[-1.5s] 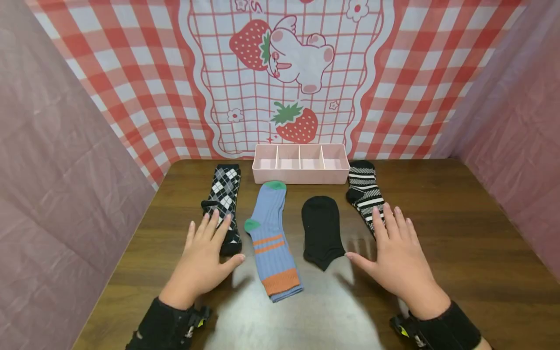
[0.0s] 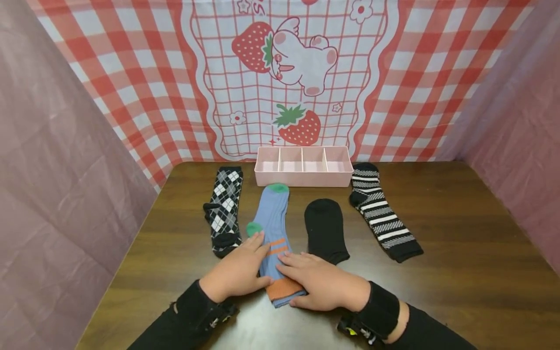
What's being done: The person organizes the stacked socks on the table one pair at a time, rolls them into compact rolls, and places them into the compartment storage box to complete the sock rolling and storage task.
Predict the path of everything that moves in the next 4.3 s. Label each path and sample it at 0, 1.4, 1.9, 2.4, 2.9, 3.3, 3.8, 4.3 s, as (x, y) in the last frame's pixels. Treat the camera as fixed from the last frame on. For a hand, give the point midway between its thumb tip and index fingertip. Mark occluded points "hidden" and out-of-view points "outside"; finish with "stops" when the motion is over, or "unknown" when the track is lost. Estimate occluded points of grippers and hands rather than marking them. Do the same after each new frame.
blue socks with orange stripes and green toes: (273, 242) (289, 241) stops
left hand: (277, 259) (294, 258) (295, 259) (296, 258) (298, 265) (305, 300) (299, 282) (294, 280)

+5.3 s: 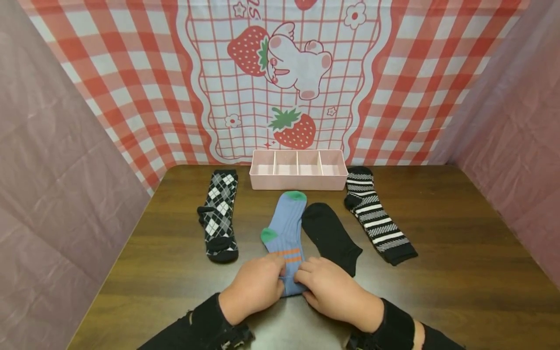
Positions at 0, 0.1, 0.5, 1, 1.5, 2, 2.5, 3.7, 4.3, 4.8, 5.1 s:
blue socks with orange stripes and green toes: (286, 245) (285, 245) (286, 244) (286, 248) (286, 249) (288, 249) (289, 249) (292, 252) (293, 257) stops
left hand: (285, 277) (285, 278) (296, 282) (296, 273) (290, 275) (289, 270) stops
right hand: (305, 287) (304, 285) (302, 278) (302, 277) (300, 277) (300, 281) (300, 278) (303, 270) (301, 277) stops

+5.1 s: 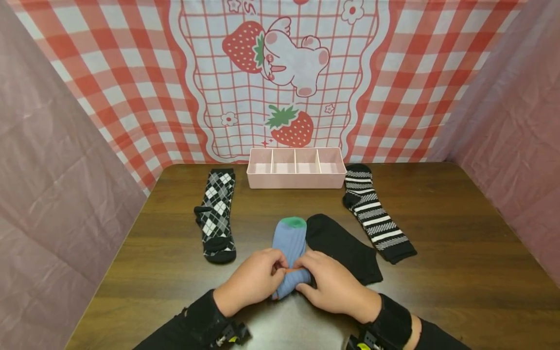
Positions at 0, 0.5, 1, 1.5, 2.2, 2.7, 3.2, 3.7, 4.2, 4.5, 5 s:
blue socks with orange stripes and green toes: (291, 261) (294, 265) (294, 267) (292, 276) (290, 284) (293, 282) (293, 286) (294, 285) (294, 286) (294, 282) (294, 281)
left hand: (290, 269) (296, 275) (295, 279) (296, 277) (291, 271) (290, 271) (295, 276) (300, 284) (298, 280) (296, 275) (293, 267)
right hand: (300, 277) (299, 278) (301, 274) (300, 272) (293, 291) (294, 284) (298, 277) (303, 268) (303, 268) (300, 273) (299, 282)

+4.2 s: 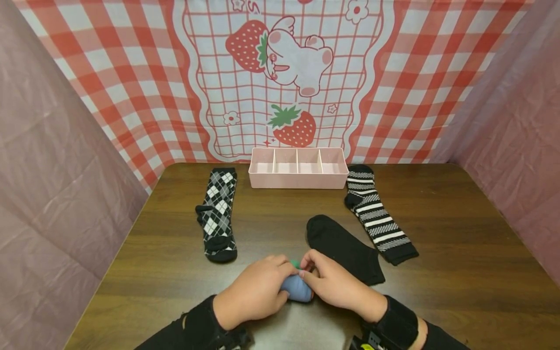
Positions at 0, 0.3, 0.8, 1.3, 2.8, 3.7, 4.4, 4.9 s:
blue socks with orange stripes and green toes: (296, 286) (296, 283) (296, 281) (293, 286) (297, 280) (306, 279) stops
left hand: (299, 281) (297, 275) (294, 268) (292, 272) (296, 273) (303, 275) (276, 218) (260, 162)
right hand: (305, 269) (301, 274) (300, 282) (299, 282) (310, 269) stops

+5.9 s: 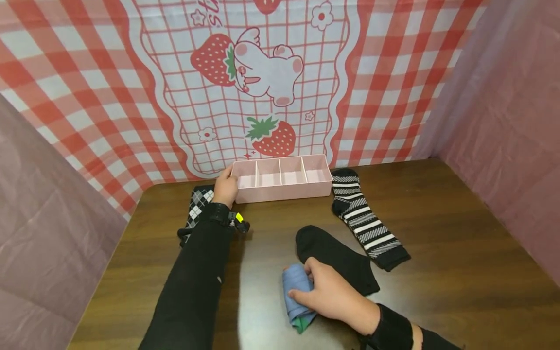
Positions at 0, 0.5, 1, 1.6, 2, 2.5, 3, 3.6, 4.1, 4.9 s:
blue socks with orange stripes and green toes: (297, 296) (297, 297) (295, 304) (281, 217) (260, 169) (248, 158) (240, 166) (241, 170) (242, 172) (242, 177)
left hand: (240, 167) (240, 168) (239, 166) (238, 167) (238, 167) (237, 166) (237, 166) (238, 166) (239, 163) (286, 186)
right hand: (301, 283) (300, 283) (297, 292) (284, 207) (267, 164) (258, 152) (252, 156) (244, 179) (247, 176) (303, 216)

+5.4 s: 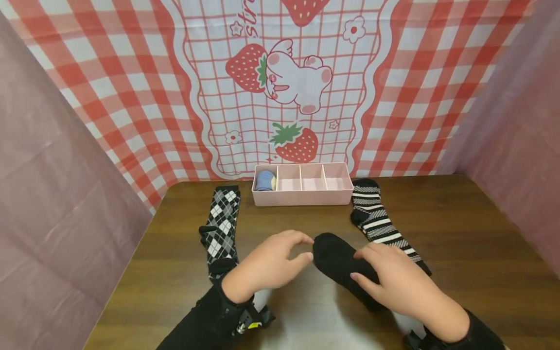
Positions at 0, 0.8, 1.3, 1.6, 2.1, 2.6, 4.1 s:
plain black ankle socks: (352, 269) (354, 271) (352, 271) (350, 272) (334, 274) (316, 271) (300, 273)
left hand: (318, 246) (330, 273) (328, 274) (329, 277) (319, 269) (310, 263) (299, 307)
right hand: (356, 267) (363, 295) (364, 297) (361, 300) (348, 307) (322, 306) (309, 308)

